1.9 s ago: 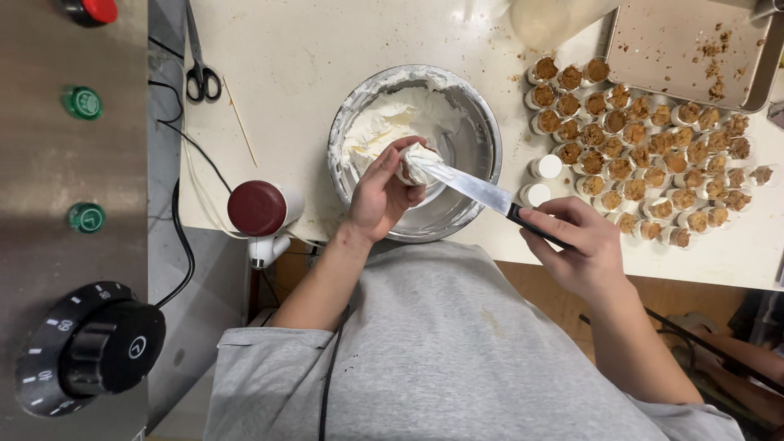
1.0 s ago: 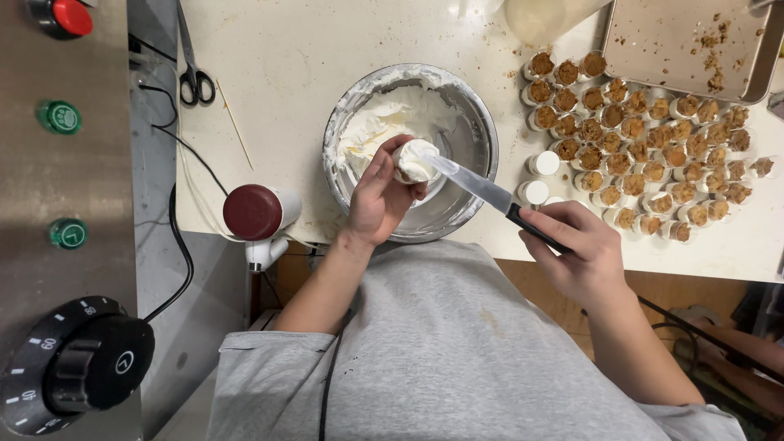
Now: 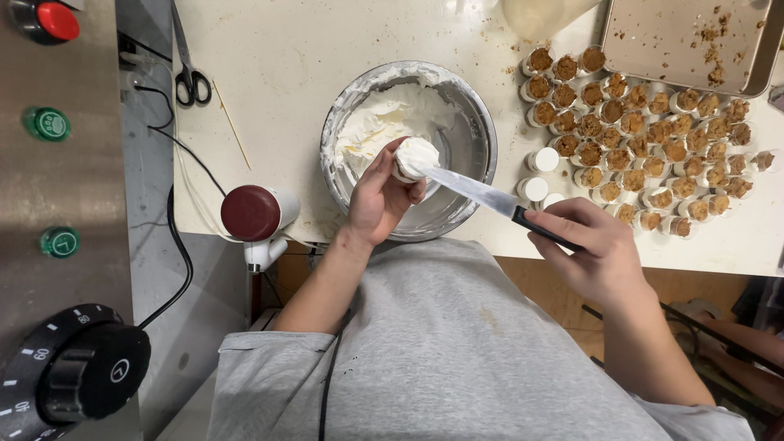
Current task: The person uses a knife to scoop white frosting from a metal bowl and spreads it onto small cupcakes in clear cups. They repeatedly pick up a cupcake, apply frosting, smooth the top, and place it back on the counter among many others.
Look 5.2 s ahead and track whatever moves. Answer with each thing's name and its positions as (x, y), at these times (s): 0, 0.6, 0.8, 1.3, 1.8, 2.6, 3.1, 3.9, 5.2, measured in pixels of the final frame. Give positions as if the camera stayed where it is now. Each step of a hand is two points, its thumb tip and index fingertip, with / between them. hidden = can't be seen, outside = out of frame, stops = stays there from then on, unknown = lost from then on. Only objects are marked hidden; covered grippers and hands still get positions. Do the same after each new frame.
black-handled knife: (502, 205) (500, 181) (483, 173) (465, 173) (459, 194) (474, 176) (441, 210) (487, 196) (483, 184)
white-frosted cupcake in clear cup: (415, 159) (407, 152) (418, 154) (425, 156) (417, 153) (409, 152) (417, 156) (401, 173) (392, 158)
left hand: (381, 150)/(410, 139) (376, 148)/(403, 133) (390, 158)/(403, 137) (414, 171)/(410, 141) (404, 160)/(404, 139) (378, 143)/(404, 132) (385, 149)/(407, 142) (388, 143)/(412, 172) (370, 135)/(400, 148)
right hand: (533, 237)/(526, 213) (534, 223)/(532, 199) (513, 218)/(507, 192) (489, 222)/(485, 196) (496, 235)/(482, 214) (498, 219)/(497, 192) (478, 251)/(467, 224) (518, 235)/(516, 211) (501, 227)/(504, 202)

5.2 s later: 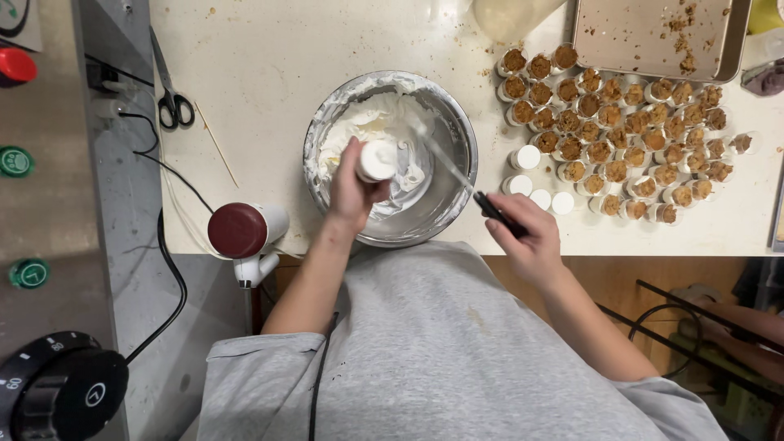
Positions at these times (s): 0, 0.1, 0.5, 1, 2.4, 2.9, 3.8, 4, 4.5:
black-handled knife: (466, 181) (460, 164) (439, 174) (436, 194) (417, 219) (462, 184) (463, 194) (459, 208) (564, 231)
white-frosted cupcake in clear cup: (376, 162) (392, 160) (397, 155) (401, 151) (396, 164) (399, 176) (378, 168) (383, 171) (441, 172)
left hand: (352, 141)/(384, 151) (361, 143)/(389, 145) (369, 155)/(385, 140) (374, 149)/(389, 136) (373, 143)/(399, 158) (379, 151)/(405, 161) (352, 167)/(372, 152) (359, 169)/(377, 154) (414, 163)/(430, 157)
right hand: (487, 223)/(487, 197) (483, 217)/(483, 186) (463, 224)/(459, 193) (472, 239)/(457, 209) (459, 249)/(446, 227) (495, 226)/(477, 202) (479, 231)/(478, 209) (478, 241)/(470, 223) (554, 263)/(567, 249)

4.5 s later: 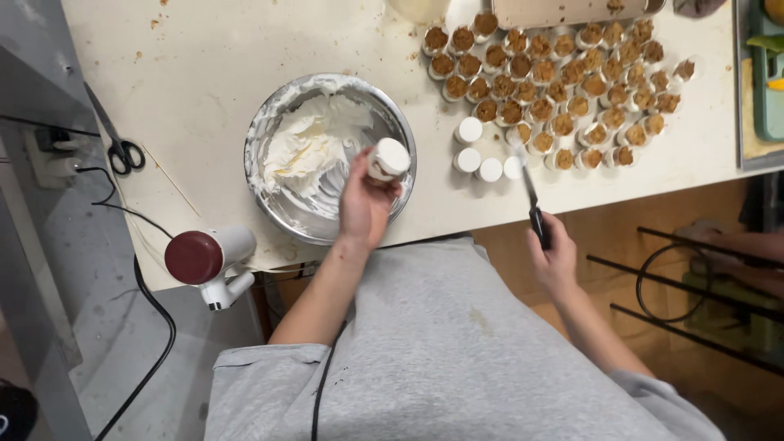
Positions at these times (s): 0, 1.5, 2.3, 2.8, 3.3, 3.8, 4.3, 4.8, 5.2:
black-handled knife: (530, 194) (514, 81) (521, 204) (535, 187) (495, 115) (466, 112) (431, 130) (517, 62) (575, 111)
white-frosted cupcake in clear cup: (388, 160) (482, 204) (402, 193) (406, 195) (461, 215) (459, 227) (456, 231) (458, 189) (444, 182)
left hand: (359, 157)/(376, 148) (465, 171)/(487, 192) (375, 167)/(402, 178) (380, 170)/(408, 179) (455, 184)/(472, 201) (460, 195)/(468, 218) (457, 204)/(457, 226) (439, 165)/(456, 186) (449, 198)/(435, 175)
right hand: (527, 228)/(538, 211) (481, 178)/(509, 141) (686, 349)/(598, 313) (607, 297)/(584, 284) (478, 222)/(481, 184) (476, 220)/(476, 184) (460, 219)/(461, 186) (497, 158)/(513, 138) (557, 168)/(557, 170)

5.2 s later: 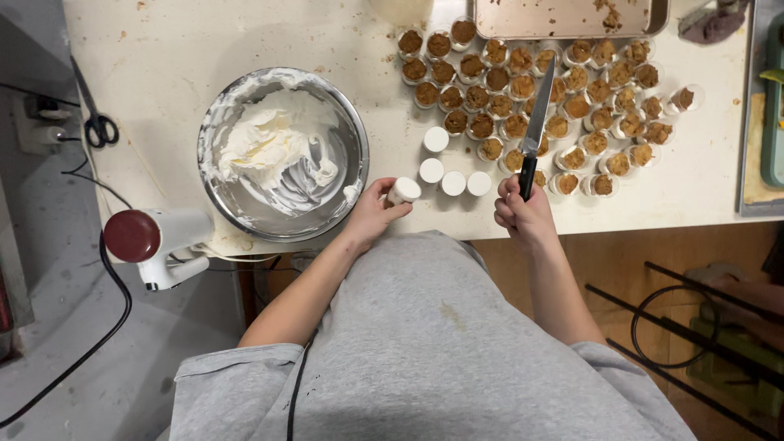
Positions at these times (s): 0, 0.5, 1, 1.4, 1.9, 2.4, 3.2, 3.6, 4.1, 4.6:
black-handled knife: (535, 130) (541, 137) (552, 128) (565, 133) (494, 102) (389, 136) (376, 160) (364, 203) (325, 186) (345, 163)
white-frosted cupcake in clear cup: (404, 191) (407, 158) stops
brown cupcake in clear cup: (426, 96) (426, 96) (426, 96) (430, 93) (439, 171) (334, 197) (247, 202) (235, 188) (269, 172) (224, 170)
left hand: (409, 207)/(401, 183) (408, 182)/(385, 151) (418, 120)/(412, 76) (431, 109)/(428, 76) (446, 191)/(445, 150) (355, 210)/(335, 171) (262, 211)/(244, 186) (237, 199)/(235, 171) (238, 169)/(270, 155) (194, 170)/(228, 161)
right hand: (511, 188)/(516, 190) (517, 187)/(518, 196) (523, 173)/(521, 185) (532, 173)/(530, 184) (453, 170)/(472, 173) (381, 211)/(392, 205) (382, 168)/(409, 159) (376, 200)/(397, 207) (360, 224)/(339, 197) (369, 182)/(363, 164)

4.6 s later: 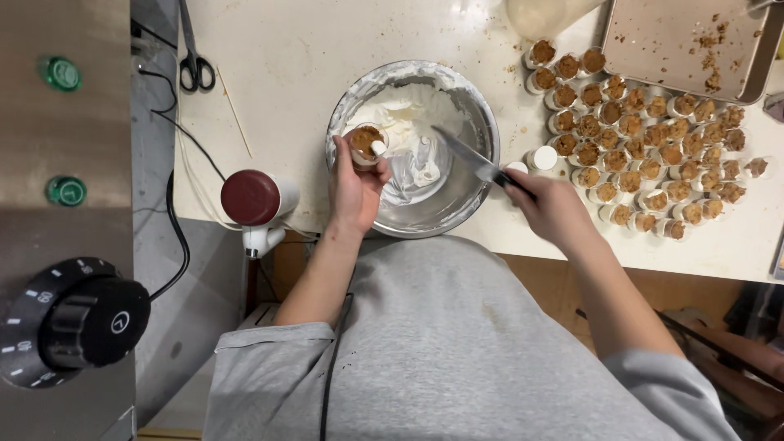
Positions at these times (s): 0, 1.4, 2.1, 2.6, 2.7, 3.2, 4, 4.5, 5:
black-handled knife: (484, 167) (478, 178) (507, 192) (517, 190) (526, 188) (491, 170) (437, 153) (476, 173) (489, 190)
brown cupcake in clear cup: (365, 146) (419, 147) (425, 157) (426, 165) (423, 163) (422, 151) (356, 144) (425, 155) (425, 153)
left hand: (335, 138)/(369, 137) (395, 146)/(415, 129) (395, 146)/(424, 131) (399, 149)/(435, 152) (396, 147)/(430, 149) (391, 152)/(404, 133) (338, 155)/(344, 132) (404, 158)/(419, 140) (398, 156)/(421, 134)
right hand: (507, 191)/(503, 172) (505, 221)/(498, 198) (553, 228)/(535, 205) (565, 224)/(544, 203) (578, 224)/(558, 199) (517, 211)/(511, 182) (462, 167)/(447, 154) (497, 215)/(503, 191) (518, 229)/(514, 207)

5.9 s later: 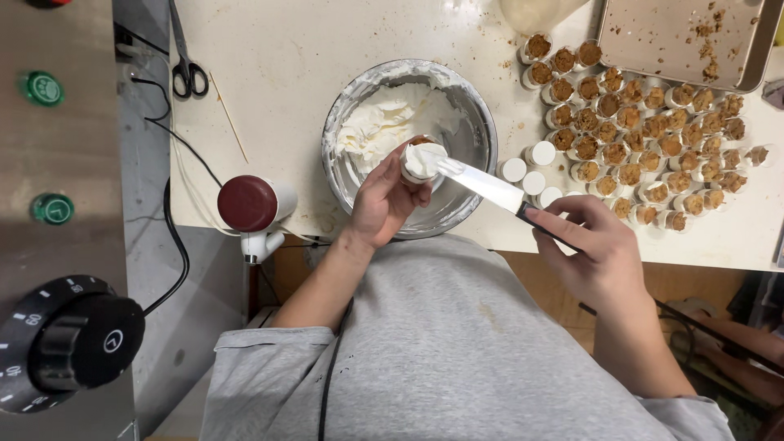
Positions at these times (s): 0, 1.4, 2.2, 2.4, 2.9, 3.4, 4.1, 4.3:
black-handled knife: (502, 196) (501, 198) (505, 199) (496, 198) (443, 146) (428, 162) (485, 187) (486, 196)
brown cupcake in clear cup: (423, 160) (404, 172) (409, 170) (399, 165) (340, 158) (339, 148) (417, 158) (415, 157)
left hand: (390, 154)/(425, 140) (380, 149)/(418, 173) (383, 148)/(421, 171) (375, 147)/(413, 166) (312, 145)/(346, 147) (315, 161)/(323, 139) (388, 158)/(412, 137) (386, 156)/(408, 134)
right hand: (537, 232)/(528, 213) (546, 230)/(526, 210) (540, 234)/(523, 213) (533, 236)/(514, 215) (458, 160)/(454, 152) (455, 171)/(440, 164) (513, 230)/(513, 206) (514, 235)/(511, 212)

